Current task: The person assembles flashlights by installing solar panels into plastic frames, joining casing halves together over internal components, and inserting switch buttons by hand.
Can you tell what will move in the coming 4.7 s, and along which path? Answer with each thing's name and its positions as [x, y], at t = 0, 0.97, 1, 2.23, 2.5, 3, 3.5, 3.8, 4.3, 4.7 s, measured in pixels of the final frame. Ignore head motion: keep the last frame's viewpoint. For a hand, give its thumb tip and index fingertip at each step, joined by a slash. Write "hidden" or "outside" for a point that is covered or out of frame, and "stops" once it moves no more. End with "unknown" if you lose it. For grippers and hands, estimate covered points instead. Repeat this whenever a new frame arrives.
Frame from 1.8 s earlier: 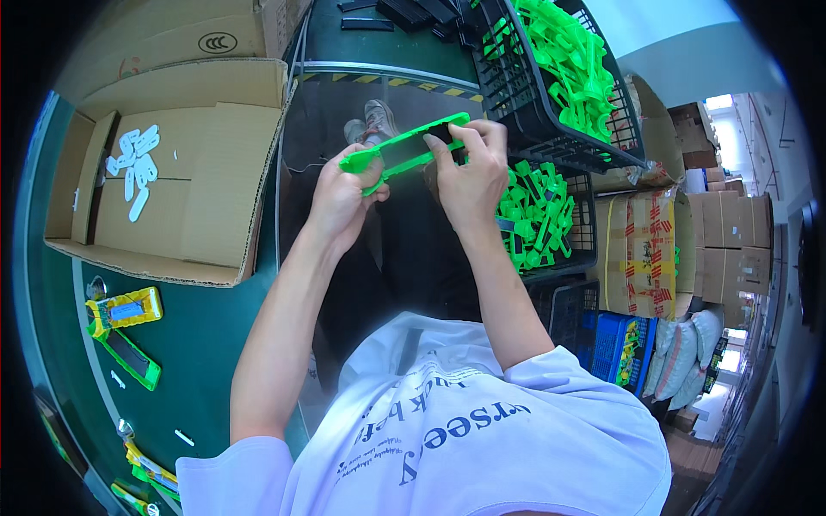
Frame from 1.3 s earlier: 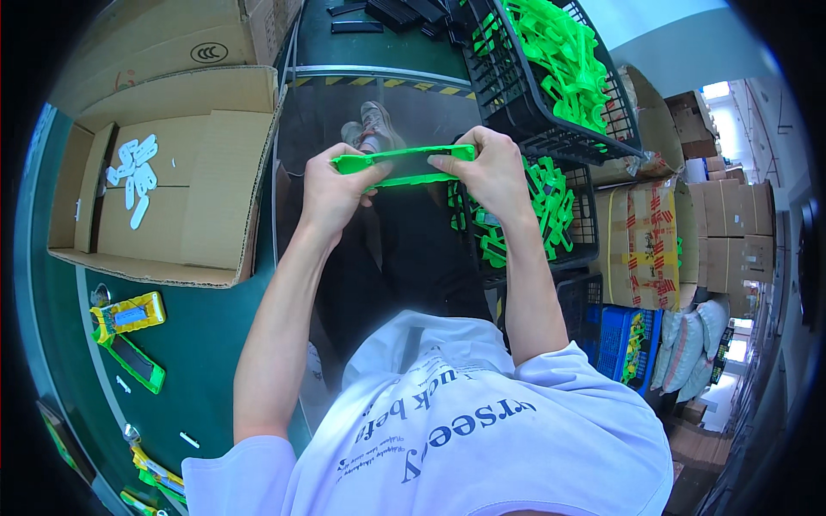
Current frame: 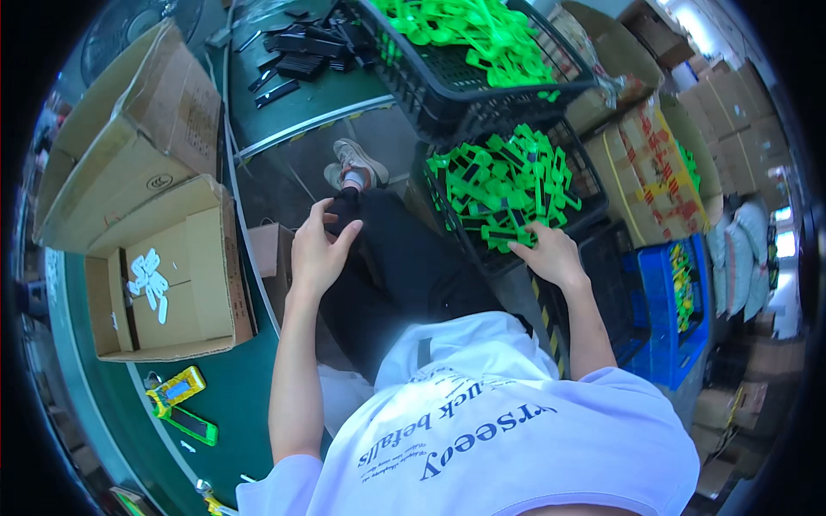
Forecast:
green and yellow flashlight: hidden hidden hidden [74, 211] [66, 225] [69, 360] [371, 460] [333, 456] [366, 447] [383, 448]
left hand: [355, 225]/[330, 201] [240, 399]/[237, 394] [210, 406]/[209, 401] [78, 223]/[70, 234] [73, 236]/[69, 247] [93, 399]/[73, 393] [339, 492]/[296, 488] [374, 453]/[329, 465] [399, 441]/[354, 445] [422, 445]/[375, 443]
right hand: [512, 245]/[528, 230] [354, 331]/[351, 324] [335, 320]/[332, 313] [191, 279]/[184, 238] [196, 303]/[183, 257] [121, 274]/[118, 251] [375, 482]/[350, 474] [315, 452]/[313, 459] [297, 430]/[293, 424] [306, 430]/[308, 430]

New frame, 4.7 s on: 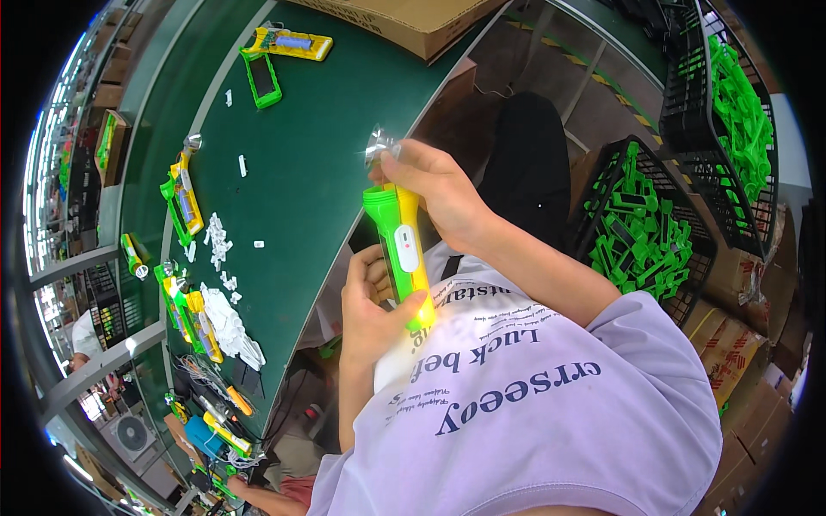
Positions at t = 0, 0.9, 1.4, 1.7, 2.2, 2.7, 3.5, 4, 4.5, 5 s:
green and yellow flashlight: [401, 255] [425, 283] [405, 236] [399, 219] [386, 213] [387, 207] [390, 171] [397, 175] [415, 179] [403, 201]
left hand: [425, 295]/[389, 250] [446, 326]/[417, 281] [432, 278]/[391, 235] [430, 258]/[382, 218] [414, 254]/[377, 211] [424, 244]/[376, 205] [418, 254]/[381, 222] [227, 300]/[217, 307] [246, 284]/[246, 284] [268, 296]/[261, 283]
right hand: [383, 155]/[373, 165] [393, 212]/[392, 207] [405, 245]/[392, 229] [397, 227]/[386, 209] [385, 221]/[378, 200] [383, 221]/[378, 199] [373, 198]/[375, 168] [383, 210]/[381, 178] [396, 208]/[396, 177] [392, 241]/[386, 208]

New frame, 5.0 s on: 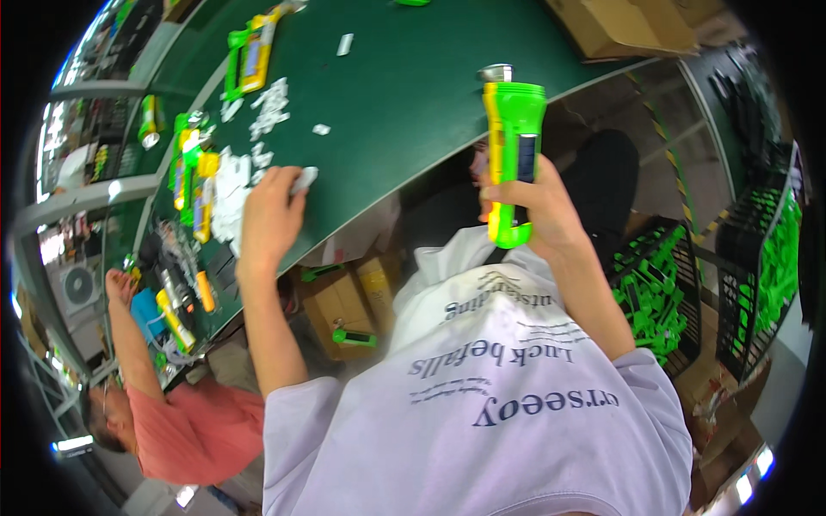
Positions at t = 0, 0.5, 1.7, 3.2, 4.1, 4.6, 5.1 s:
green and yellow flashlight: [514, 163] [512, 174] [521, 176] [511, 179] [493, 173] [487, 168] [482, 172]
white oval side cover: [305, 179] [366, 165] [477, 187] [492, 172] [482, 172] [481, 182] hidden
left hand: [300, 189]/[299, 172] [359, 184]/[355, 159] [476, 199]/[468, 166] [489, 183]/[484, 150] [503, 171]/[487, 151] [508, 162]/[497, 161] [477, 148]/[468, 136]
right hand: [485, 194]/[488, 160] [497, 216]/[489, 176] [499, 217]/[496, 172] [488, 225]/[484, 169] [473, 214]/[481, 179] [468, 213]/[480, 178] [463, 224]/[480, 189]

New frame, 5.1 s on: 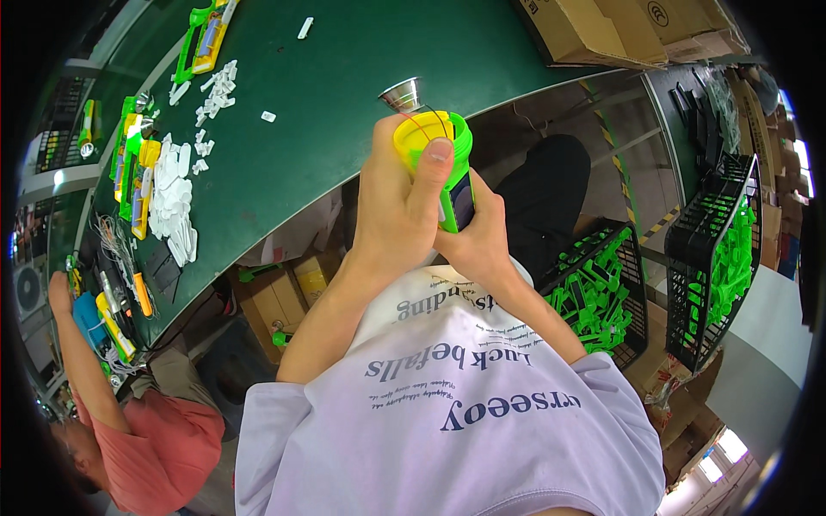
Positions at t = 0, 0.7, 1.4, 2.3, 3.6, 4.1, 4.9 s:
green and yellow flashlight: [440, 168] [440, 170] [436, 168] [426, 203] [435, 197] [465, 184] [462, 190]
white oval side cover: hidden hidden hidden [422, 180] [448, 178] [485, 166] [481, 174]
left hand: [443, 141]/[429, 129] [456, 157]/[428, 126] [464, 148]/[438, 124] [423, 100]/[435, 107] [453, 172]/[417, 102] [232, 104]/[229, 96] [259, 109]/[249, 104]
right hand: [416, 221]/[433, 185] [412, 218]/[441, 185] [416, 217]/[446, 182] [416, 207]/[410, 212] [412, 235]/[402, 208] [469, 193]/[428, 185] [462, 201]/[433, 197]

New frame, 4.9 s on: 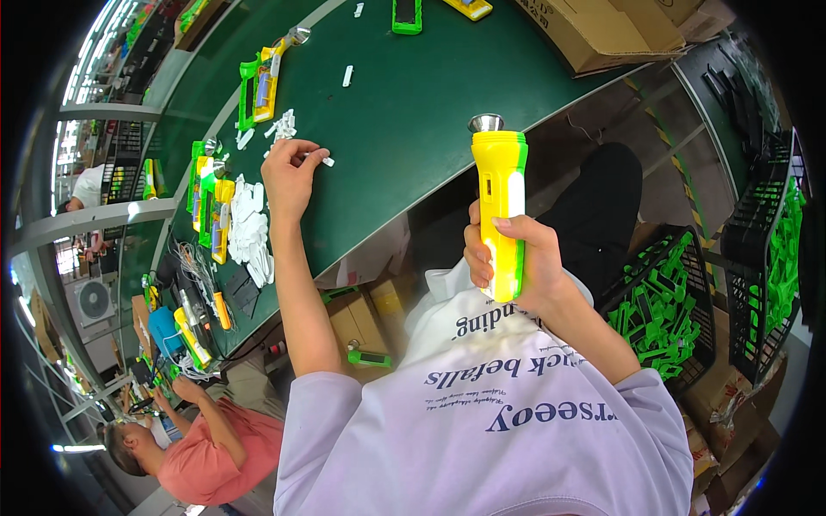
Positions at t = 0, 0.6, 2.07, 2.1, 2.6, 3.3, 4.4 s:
green and yellow flashlight: [501, 213] [495, 222] [499, 232] [499, 233] [499, 233] [497, 236] [488, 240]
white oval side cover: [516, 196] [520, 208] [524, 223] [524, 224] [524, 224] [521, 229] [516, 230]
small white switch button: [328, 161] [466, 202] [491, 228] [491, 228] [491, 231] [485, 227] hidden
left hand: [320, 151]/[310, 147] [451, 201]/[449, 191] [482, 227]/[474, 222] [481, 227]/[474, 223] [481, 226]/[475, 223] [482, 213]/[473, 188] [481, 216]/[500, 196]
right hand: [499, 223]/[477, 222] [519, 243]/[477, 245] [519, 260]/[475, 258] [519, 260]/[475, 258] [518, 262]/[476, 258] [497, 259]/[479, 256] [492, 262]/[470, 262]

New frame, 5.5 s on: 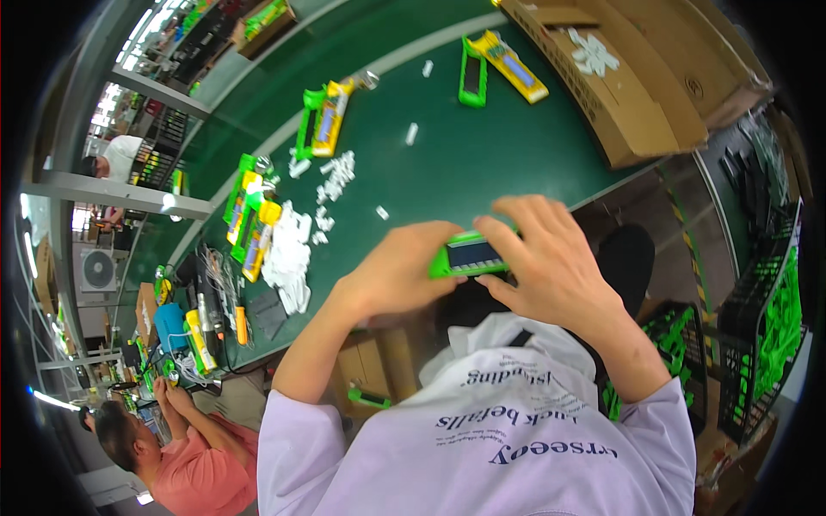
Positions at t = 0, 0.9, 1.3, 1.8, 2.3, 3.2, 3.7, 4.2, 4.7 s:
green and yellow flashlight: [475, 254] [260, 97] stops
green and yellow flashlight: hidden outside outside outside [523, 204] [540, 242] [543, 253] [539, 252] [532, 257]
left hand: [455, 278]/[455, 229] [359, 2]/outside [521, 3]/outside [410, 16]/outside [498, 204]/[460, 157] [489, 235]/[484, 203] [521, 269]/[512, 232] [521, 275]/[510, 236] [515, 274]/[510, 244]
right hand: [508, 277]/[497, 235] [535, 186]/[539, 168] [531, 195]/[535, 177] [529, 187]/[535, 165] [511, 212]/[485, 199] [532, 239]/[516, 213] [531, 253]/[517, 232] [526, 267]/[512, 241] [524, 272]/[508, 250]

